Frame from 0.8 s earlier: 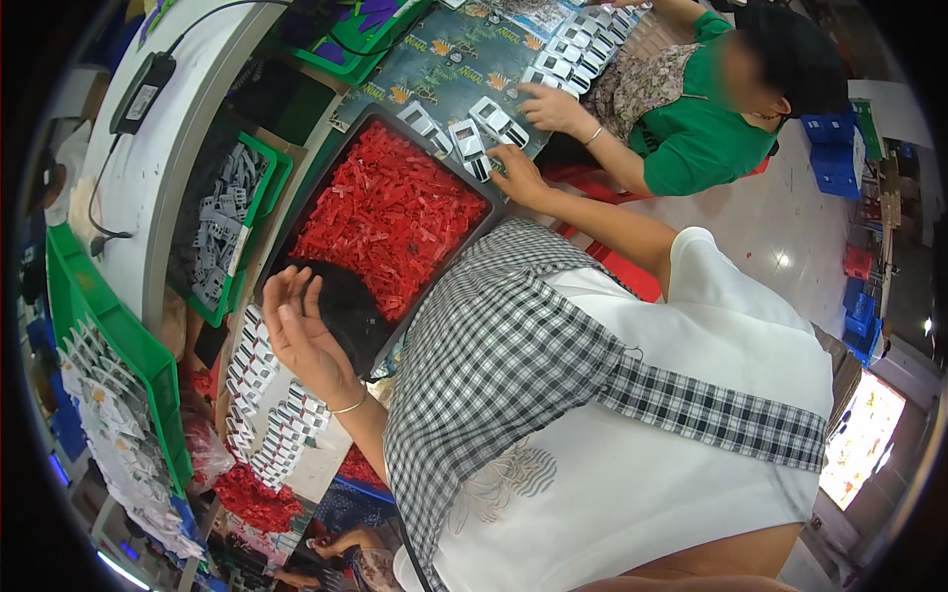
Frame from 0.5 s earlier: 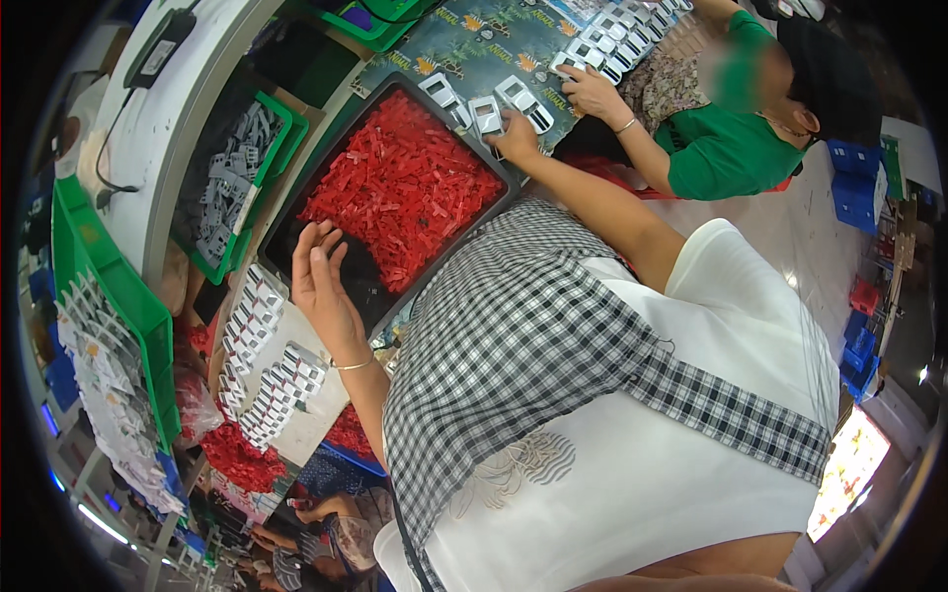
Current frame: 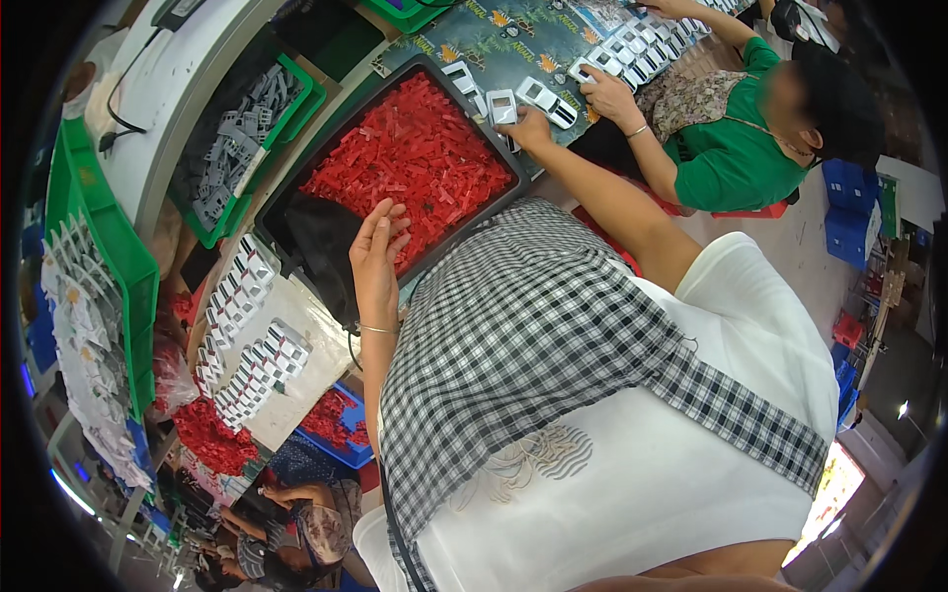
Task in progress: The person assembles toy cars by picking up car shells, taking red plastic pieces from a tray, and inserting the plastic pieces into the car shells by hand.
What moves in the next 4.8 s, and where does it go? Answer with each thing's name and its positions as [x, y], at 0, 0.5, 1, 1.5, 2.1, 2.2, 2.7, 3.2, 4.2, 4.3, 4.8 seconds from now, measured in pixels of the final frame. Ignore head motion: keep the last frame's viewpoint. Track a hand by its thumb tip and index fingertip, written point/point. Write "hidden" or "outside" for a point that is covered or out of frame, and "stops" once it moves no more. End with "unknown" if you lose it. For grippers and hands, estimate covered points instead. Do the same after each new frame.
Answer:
white toy car shell: [504, 117] [506, 115] [417, 210] [395, 261] [390, 238] [392, 236] [396, 224] [394, 236] [360, 231] [360, 231] [377, 228]
small red plastic piece: hidden hidden hidden hidden hidden [378, 237] [389, 219] [386, 231] [350, 227] [350, 227] [370, 230]
left hand: [384, 218]/[389, 200] [396, 215]/[402, 199] [379, 214]/[417, 206] [377, 257]/[387, 243] [356, 231]/[376, 212] [362, 227]/[382, 208] [365, 227]/[387, 208] [359, 236]/[385, 213] [336, 236]/[349, 202] [335, 235]/[348, 202] [346, 226]/[361, 199]
right hand: [498, 125]/[518, 113] [499, 116]/[521, 108] [444, 212]/[433, 215] [397, 161]/[390, 164] [390, 233]/[385, 226] [389, 231]/[381, 222] [496, 517]/[420, 516] [426, 512]/[332, 525] [372, 233]/[365, 224] [373, 232]/[366, 223] [387, 228]/[377, 219]

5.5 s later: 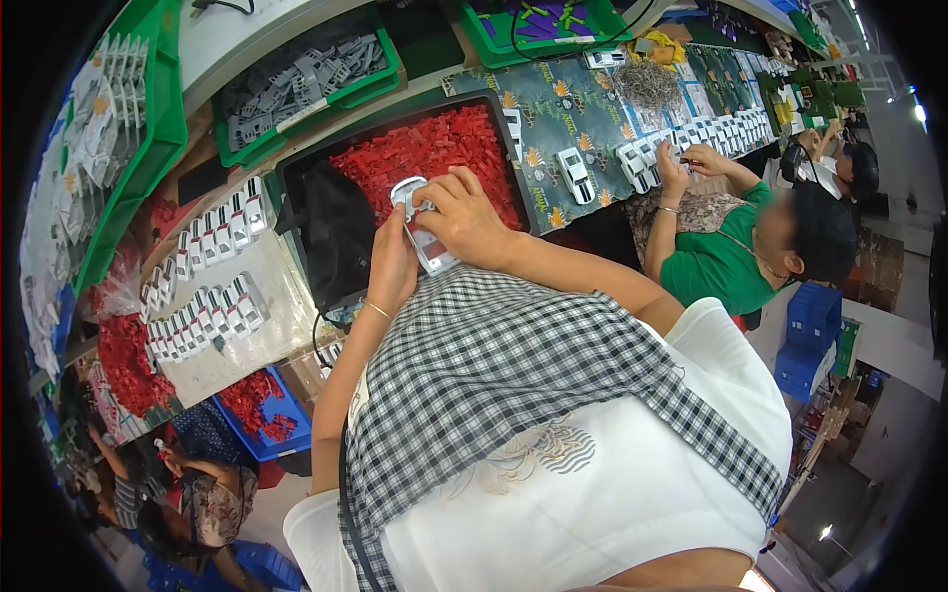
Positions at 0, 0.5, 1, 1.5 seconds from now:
left hand: [396, 204]/[418, 203] [396, 205]/[421, 204] [415, 209]/[428, 207] [422, 214]/[433, 213]
right hand: [429, 229]/[425, 223] [429, 226]/[427, 219] [431, 220]/[425, 177] [430, 214]/[423, 182]

